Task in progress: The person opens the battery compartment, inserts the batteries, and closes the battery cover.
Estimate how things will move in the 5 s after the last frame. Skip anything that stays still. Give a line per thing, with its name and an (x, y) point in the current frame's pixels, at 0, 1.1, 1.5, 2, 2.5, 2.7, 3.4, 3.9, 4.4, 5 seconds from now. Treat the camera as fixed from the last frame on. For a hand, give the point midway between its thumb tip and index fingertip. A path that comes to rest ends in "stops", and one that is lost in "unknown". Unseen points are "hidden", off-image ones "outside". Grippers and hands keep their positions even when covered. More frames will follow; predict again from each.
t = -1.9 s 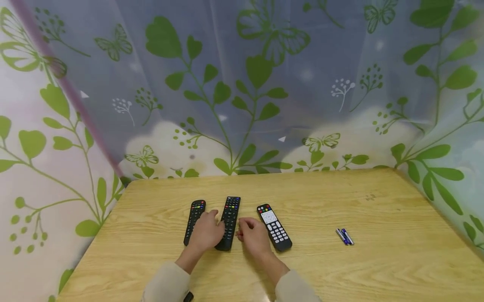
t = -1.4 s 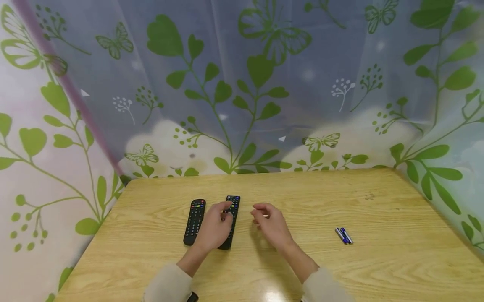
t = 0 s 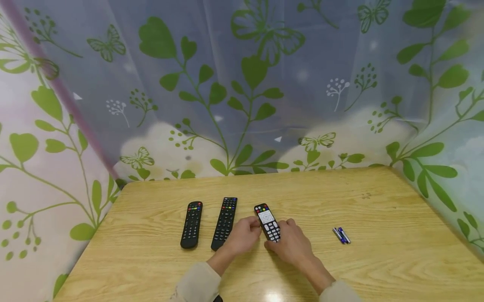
black remote with white buttons: (268, 224) (272, 219) (273, 214) (274, 212) (274, 212) (274, 212) (270, 213) (268, 217) stops
left hand: (260, 219) (262, 214) (261, 207) (262, 203) (263, 202) (263, 202) (259, 199) stops
right hand: (271, 231) (273, 225) (275, 220) (276, 218) (275, 218) (275, 218) (270, 218) (266, 218) (267, 219) (270, 223)

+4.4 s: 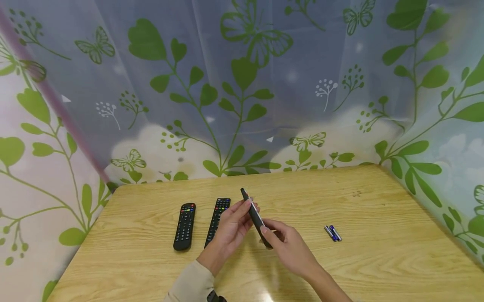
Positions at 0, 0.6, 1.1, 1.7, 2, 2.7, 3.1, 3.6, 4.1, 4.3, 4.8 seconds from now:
black battery cover: hidden (264, 233) (265, 236) (265, 232) (266, 234) (266, 237) (265, 237) (268, 232) (267, 232) (268, 228) (302, 209)
left hand: (251, 197) (253, 197) (254, 195) (258, 196) (260, 198) (264, 202) (260, 200) (256, 198) (255, 199) stops
right hand: (260, 219) (262, 223) (264, 224) (270, 219) (266, 219) (263, 226) (264, 223) (265, 223) (265, 225) (266, 223) (299, 204)

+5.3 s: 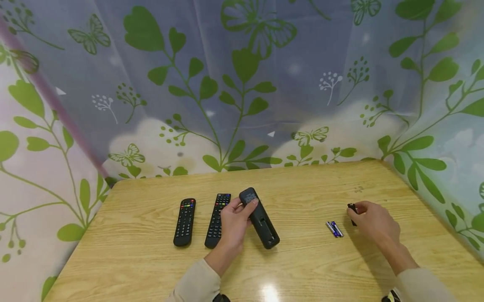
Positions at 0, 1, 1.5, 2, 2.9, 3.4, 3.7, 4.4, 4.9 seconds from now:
blue and white battery: (332, 229) (332, 229) (330, 226) (330, 227) (306, 232) (278, 240) (269, 241) (265, 234) (265, 234)
right hand: (345, 204) (342, 206) (326, 226) (326, 229) (303, 231) (275, 238) (268, 240) (263, 234) (264, 237)

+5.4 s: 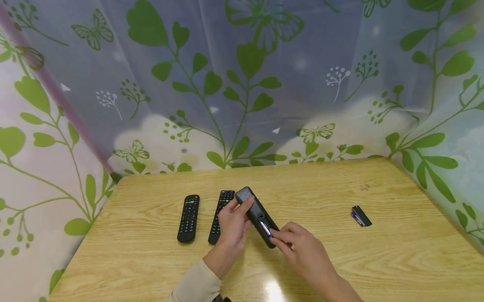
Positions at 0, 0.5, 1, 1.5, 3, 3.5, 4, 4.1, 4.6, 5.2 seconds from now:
black remote with white buttons: (257, 216) (261, 217) (263, 218) (260, 215) (263, 219) (264, 219) (266, 222) stops
blue and white battery: (266, 230) (269, 230) (270, 231) (268, 229) (270, 233) (271, 234) (273, 236) stops
blue and white battery: (357, 218) (357, 218) (357, 218) (357, 218) (323, 219) (304, 231) (291, 227) (292, 229) (290, 232) (293, 220)
right hand: (268, 234) (273, 227) (275, 227) (303, 214) (320, 216) (303, 226) (289, 219) (287, 220) (286, 220) (291, 215)

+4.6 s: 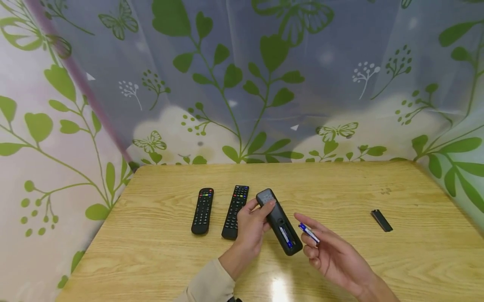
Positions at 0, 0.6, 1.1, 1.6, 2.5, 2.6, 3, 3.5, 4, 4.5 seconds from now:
blue and white battery: (309, 233) (313, 221) (315, 223) (303, 223) (290, 226) (291, 225) (291, 224) (292, 230) (293, 232) (294, 237)
right hand: (304, 220) (309, 215) (312, 215) (298, 217) (287, 224) (287, 224) (286, 214) (284, 224) stops

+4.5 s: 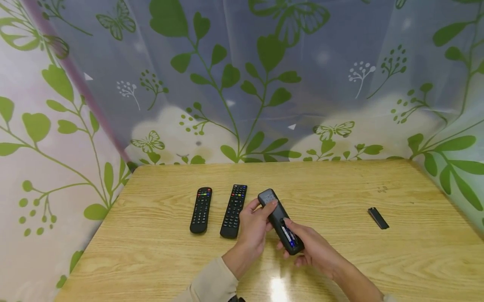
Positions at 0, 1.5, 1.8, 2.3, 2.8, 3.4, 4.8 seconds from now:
black battery cover: (378, 218) (378, 218) (377, 217) (376, 216) (376, 219) (311, 222) (290, 233)
blue and white battery: (288, 237) (281, 230) (280, 230) (279, 231) (281, 231) (286, 233) (286, 238)
blue and white battery: (292, 235) (285, 228) (284, 228) (283, 228) (284, 229) (289, 231) hidden
right hand: (280, 220) (304, 214) (343, 198) (363, 203) (362, 206) (304, 209) (281, 222)

